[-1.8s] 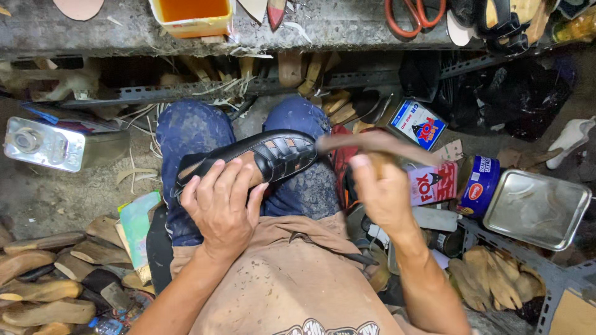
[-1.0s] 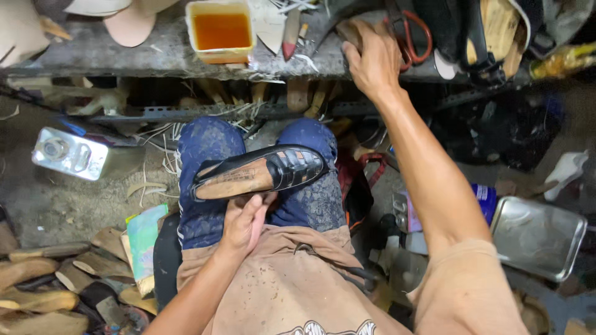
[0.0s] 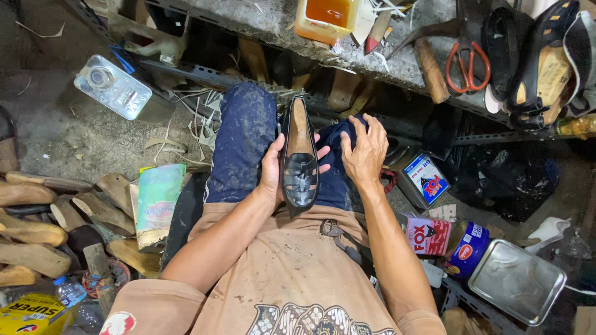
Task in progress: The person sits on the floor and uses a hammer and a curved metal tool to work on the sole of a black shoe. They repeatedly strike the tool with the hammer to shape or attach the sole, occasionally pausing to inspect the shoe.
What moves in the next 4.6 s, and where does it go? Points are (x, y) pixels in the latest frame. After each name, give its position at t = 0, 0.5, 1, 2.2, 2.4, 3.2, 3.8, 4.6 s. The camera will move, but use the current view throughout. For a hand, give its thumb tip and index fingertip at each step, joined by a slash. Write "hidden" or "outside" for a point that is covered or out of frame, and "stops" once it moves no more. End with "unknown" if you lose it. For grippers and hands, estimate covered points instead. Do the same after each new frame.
black leather shoe on a wooden last: (300, 154) (302, 154) (302, 152) (309, 169) (309, 170) (299, 185) (314, 208) (278, 161)
left hand: (282, 134)/(310, 132) (279, 132)/(313, 128) (280, 133)/(314, 129) (290, 144)/(331, 139) (292, 146)/(331, 140) (287, 162)/(337, 170) (307, 195)/(343, 182) (246, 166)/(277, 119)
right hand: (343, 135)/(351, 119) (346, 134)/(353, 119) (347, 134)/(354, 119) (347, 134)/(354, 119) (347, 134)/(355, 119) (358, 148)/(359, 128) (364, 185)/(367, 154) (349, 167)/(345, 158)

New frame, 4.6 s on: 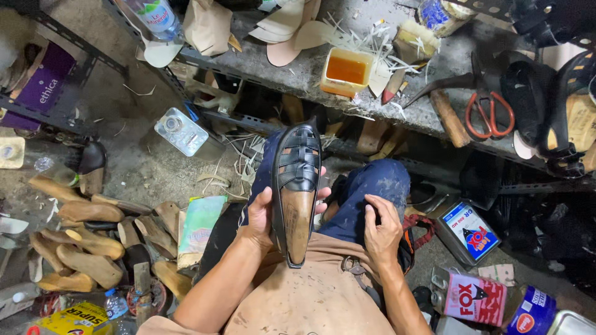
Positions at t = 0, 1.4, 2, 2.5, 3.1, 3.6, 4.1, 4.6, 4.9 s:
black leather shoe on a wooden last: (297, 191) (243, 156) (248, 155) (254, 160) (326, 195) (338, 195) (342, 195) (349, 194) (371, 198)
metal lasting pliers: (361, 277) (361, 277) (361, 277) (361, 277) (388, 269) (409, 263) (381, 250) (404, 260) (390, 249)
left hand: (268, 192)/(300, 157) (209, 145)/(236, 123) (216, 144)/(243, 124) (222, 143)/(252, 123) (307, 205)/(348, 223) (347, 166)/(335, 159) (345, 163)/(333, 159) (338, 168)/(341, 170) (357, 186)/(356, 192)
right hand: (369, 205)/(365, 196) (366, 204)/(361, 197) (366, 204)/(360, 196) (365, 203)/(361, 196) (371, 302)/(377, 285) (393, 276)/(393, 261) (377, 269)/(380, 245) (407, 268)/(379, 261) (379, 267)/(372, 261)

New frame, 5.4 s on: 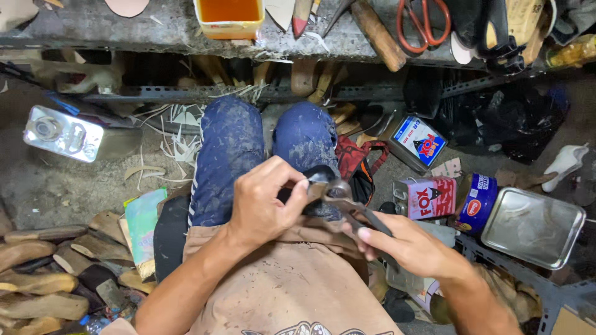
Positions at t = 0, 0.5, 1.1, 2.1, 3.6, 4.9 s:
black leather shoe on a wooden last: (315, 184) (282, 165) (296, 163) (304, 175) (281, 174) (263, 165)
metal lasting pliers: (354, 212) (353, 259) (331, 207) (347, 237) (320, 224) (299, 191)
left hand: (304, 180)/(303, 185) (290, 181)/(285, 134) (300, 177)/(307, 139) (300, 190)/(316, 160) (277, 191)/(294, 160) (252, 164)/(274, 136)
right hand: (359, 232)/(358, 246) (356, 259)/(332, 253) (335, 231)/(326, 227) (344, 261)/(333, 275) (323, 241)/(321, 219) (312, 207)/(295, 200)

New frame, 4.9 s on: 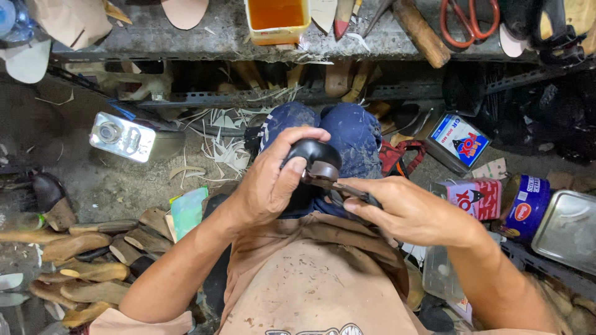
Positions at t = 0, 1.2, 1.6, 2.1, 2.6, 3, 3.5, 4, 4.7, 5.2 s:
black leather shoe on a wooden last: (309, 160) (295, 150) (307, 155) (313, 163) (314, 160) (318, 163) (318, 158) (319, 159) (306, 153) (310, 158)
metal lasting pliers: (340, 186) (329, 176) (347, 193) (357, 192) (370, 193) (364, 198) (362, 194) (359, 199) (347, 184) (347, 195)
left hand: (300, 158)/(319, 132) (283, 158)/(300, 126) (299, 162)/(315, 132) (308, 174)/(323, 143) (314, 177)/(328, 147) (319, 179)/(334, 150) (319, 173)/(331, 146) (319, 175)/(332, 148) (303, 162)/(317, 135) (307, 169)/(321, 143)
right hand: (354, 202)/(336, 195) (346, 195)/(337, 188) (365, 213)/(357, 189) (393, 217)/(369, 176) (422, 214)/(389, 181) (424, 219)/(394, 185) (401, 212)/(374, 175) (402, 217)/(378, 186) (375, 196)/(358, 172) (369, 213)/(365, 186)

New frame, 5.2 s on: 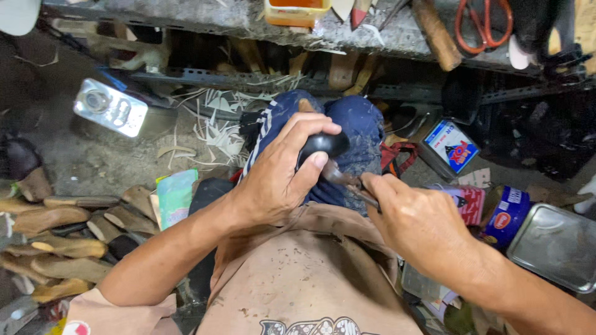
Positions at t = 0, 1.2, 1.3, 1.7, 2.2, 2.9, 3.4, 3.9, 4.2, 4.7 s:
black leather shoe on a wooden last: (323, 145) (304, 132) (302, 128) (304, 123) (303, 136) (344, 121) (360, 122) (353, 121) (351, 122) (347, 127)
cobbler's hammer with wooden handle: (432, 26) (432, 26) (432, 26) (432, 26) (432, 26) (470, 80) (521, 135) (518, 130) (477, 137) (466, 141)
metal lasting pliers: (354, 186) (327, 164) (327, 160) (323, 163) (318, 218) (352, 239) stops
left hand: (320, 156)/(335, 131) (296, 132)/(309, 107) (293, 127)/(305, 104) (295, 122)/(307, 100) (304, 143)/(316, 117) (354, 133)/(352, 66) (377, 134)/(372, 62) (360, 131)/(364, 58) (365, 132)/(366, 59) (359, 136)/(353, 58)
right hand: (370, 207)/(368, 180) (332, 180)/(323, 158) (334, 175)/(326, 157) (326, 171)/(327, 157) (329, 223)/(325, 216) (452, 90)/(440, 109) (454, 139)/(451, 117) (473, 137)/(454, 148) (436, 145)/(421, 117) (432, 150)/(423, 164)

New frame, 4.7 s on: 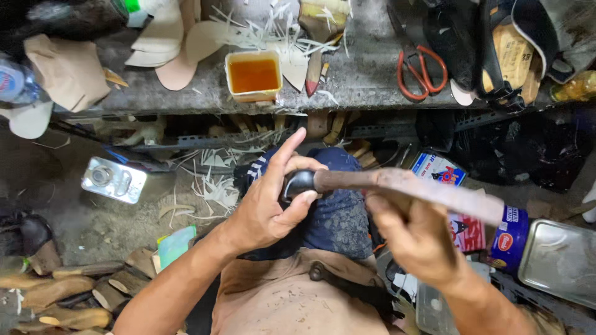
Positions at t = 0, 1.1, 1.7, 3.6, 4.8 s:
black leather shoe on a wooden last: (300, 186) (277, 210) (277, 210) (287, 207) (290, 230)
cobbler's hammer with wooden handle: (399, 190) (314, 216) (295, 219) (314, 202) (355, 197)
left hand: (311, 193)/(298, 130) (270, 206)/(250, 177) (269, 205)/(250, 178) (283, 201)/(255, 167) (295, 240)/(293, 180)
right hand: (379, 197)/(377, 209) (323, 228)/(323, 217) (308, 228)/(312, 225) (305, 207)/(311, 203) (362, 199)/(357, 193)

